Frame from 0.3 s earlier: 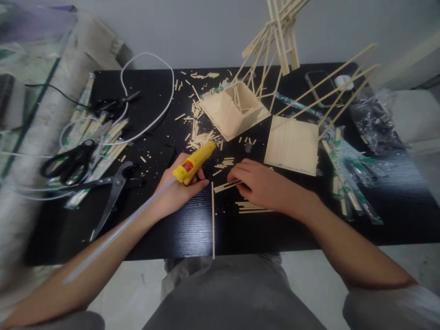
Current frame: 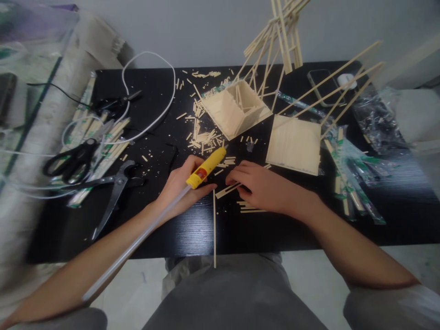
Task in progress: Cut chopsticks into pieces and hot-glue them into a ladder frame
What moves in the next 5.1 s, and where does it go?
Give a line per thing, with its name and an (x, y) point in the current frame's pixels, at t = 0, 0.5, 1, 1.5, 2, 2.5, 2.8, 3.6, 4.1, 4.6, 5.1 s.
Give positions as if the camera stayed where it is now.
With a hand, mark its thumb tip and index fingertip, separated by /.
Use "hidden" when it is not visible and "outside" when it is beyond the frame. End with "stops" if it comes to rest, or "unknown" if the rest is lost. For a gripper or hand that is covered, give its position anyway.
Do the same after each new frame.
yellow hot glue gun: (205, 170) (205, 171) (204, 169) (178, 152) (182, 154) (182, 155) (181, 155) (181, 156) (204, 168) (180, 161) (162, 154)
single wooden stick: (214, 228) (215, 227) (214, 224) (208, 216) (208, 216) (208, 216) (208, 216) (208, 216) (208, 216) (208, 216) (198, 210)
joined pair of chopsticks: (236, 185) (237, 186) (235, 186) (223, 185) (224, 185) (226, 184) (225, 186) (226, 186) (229, 186) (225, 186) (225, 186)
left hand: (214, 186)/(202, 171) (208, 187)/(201, 171) (205, 184)/(199, 169) (194, 166)/(180, 159) (194, 166)/(182, 160) (195, 167)/(183, 161) (196, 168)/(184, 161) (200, 166)/(186, 163) (218, 179)/(204, 166) (198, 171)/(184, 163) (182, 161)/(170, 163)
right hand: (239, 185)/(227, 189) (236, 187)/(230, 188) (233, 187)/(231, 187) (221, 186)/(219, 182) (224, 168)/(225, 172) (256, 183)/(256, 185) (256, 183)/(256, 183) (262, 184)/(255, 181) (263, 184)/(260, 178) (259, 183)/(252, 184) (217, 216)/(209, 221)

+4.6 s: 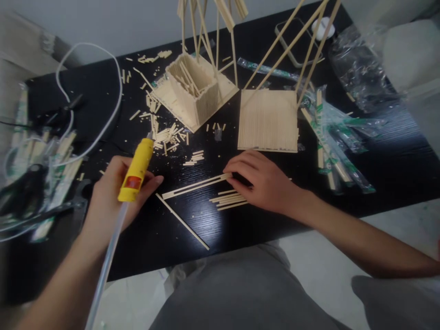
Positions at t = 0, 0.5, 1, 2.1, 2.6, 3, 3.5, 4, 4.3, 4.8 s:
yellow hot glue gun: (136, 171) (111, 168) (121, 170) (168, 186) (168, 187) (159, 190) (149, 195) (148, 192) (147, 192) (141, 191)
single wooden stick: (183, 221) (172, 218) (196, 212) (247, 204) (253, 198) (234, 185) (222, 187) (215, 187) stops
joined pair of chopsticks: (197, 186) (197, 186) (197, 186) (199, 184) (197, 181) (190, 185) (182, 189) (181, 187) (180, 188) (184, 188)
left hand: (161, 177)/(143, 172) (139, 170)/(127, 175) (142, 173)/(124, 172) (179, 193)/(160, 182) (175, 195)/(161, 185) unknown
right hand: (229, 178)/(223, 180) (191, 221)/(185, 227) (208, 221)/(205, 229) (257, 212)/(252, 215) (262, 205)/(258, 209) (242, 192)/(239, 198) (224, 190)/(219, 188) (220, 186)/(211, 183) (218, 184)/(209, 182) (218, 183)/(213, 182)

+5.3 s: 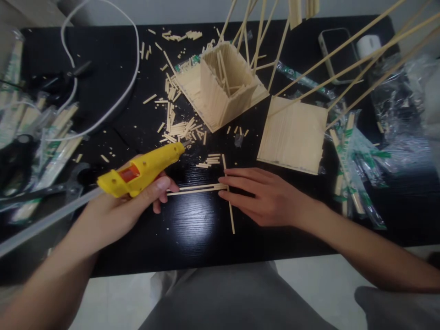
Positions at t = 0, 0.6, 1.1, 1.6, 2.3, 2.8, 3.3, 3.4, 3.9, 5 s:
yellow hot glue gun: (142, 171) (201, 183) (207, 178) stops
joined pair of chopsticks: (191, 190) (215, 187) (220, 186) stops
left hand: (170, 178)/(171, 184) (206, 191)/(199, 179) (209, 187)/(202, 177) stops
right hand: (236, 199)/(222, 197) (238, 197)/(228, 193) (238, 197)/(229, 195) (237, 195)/(229, 191) (237, 195)/(230, 192) (239, 198)/(227, 198) (238, 198)/(226, 198) (237, 198)/(226, 198) (237, 197)/(228, 195) (237, 194)/(227, 192)

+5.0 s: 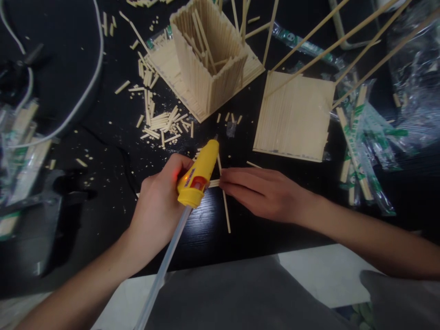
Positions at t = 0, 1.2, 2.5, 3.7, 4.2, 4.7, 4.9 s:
yellow hot glue gun: (199, 174) (198, 173) (198, 173) (198, 175) (190, 180) (204, 184) (202, 184)

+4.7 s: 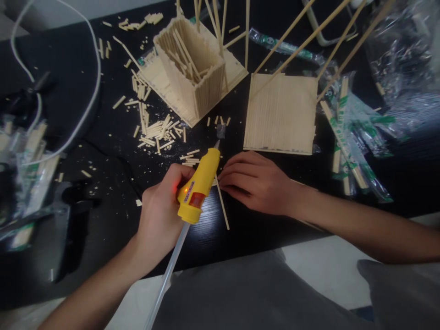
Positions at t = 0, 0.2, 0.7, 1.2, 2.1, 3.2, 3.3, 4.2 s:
yellow hot glue gun: (199, 185) (198, 185) (198, 185) (200, 185) (200, 185) (156, 200) (151, 202) (162, 198)
single wooden stick: (219, 191) (219, 190) (220, 190) (220, 190) (227, 186) stops
joined pair of chopsticks: (140, 203) (140, 203) (140, 203) (140, 203) (140, 203) (191, 189) (197, 187) (205, 185)
right hand: (222, 186)/(218, 187) (222, 186)/(219, 187) (222, 186)/(218, 189) (225, 187)/(214, 190) (225, 182)/(216, 181) (215, 183)/(212, 180) stops

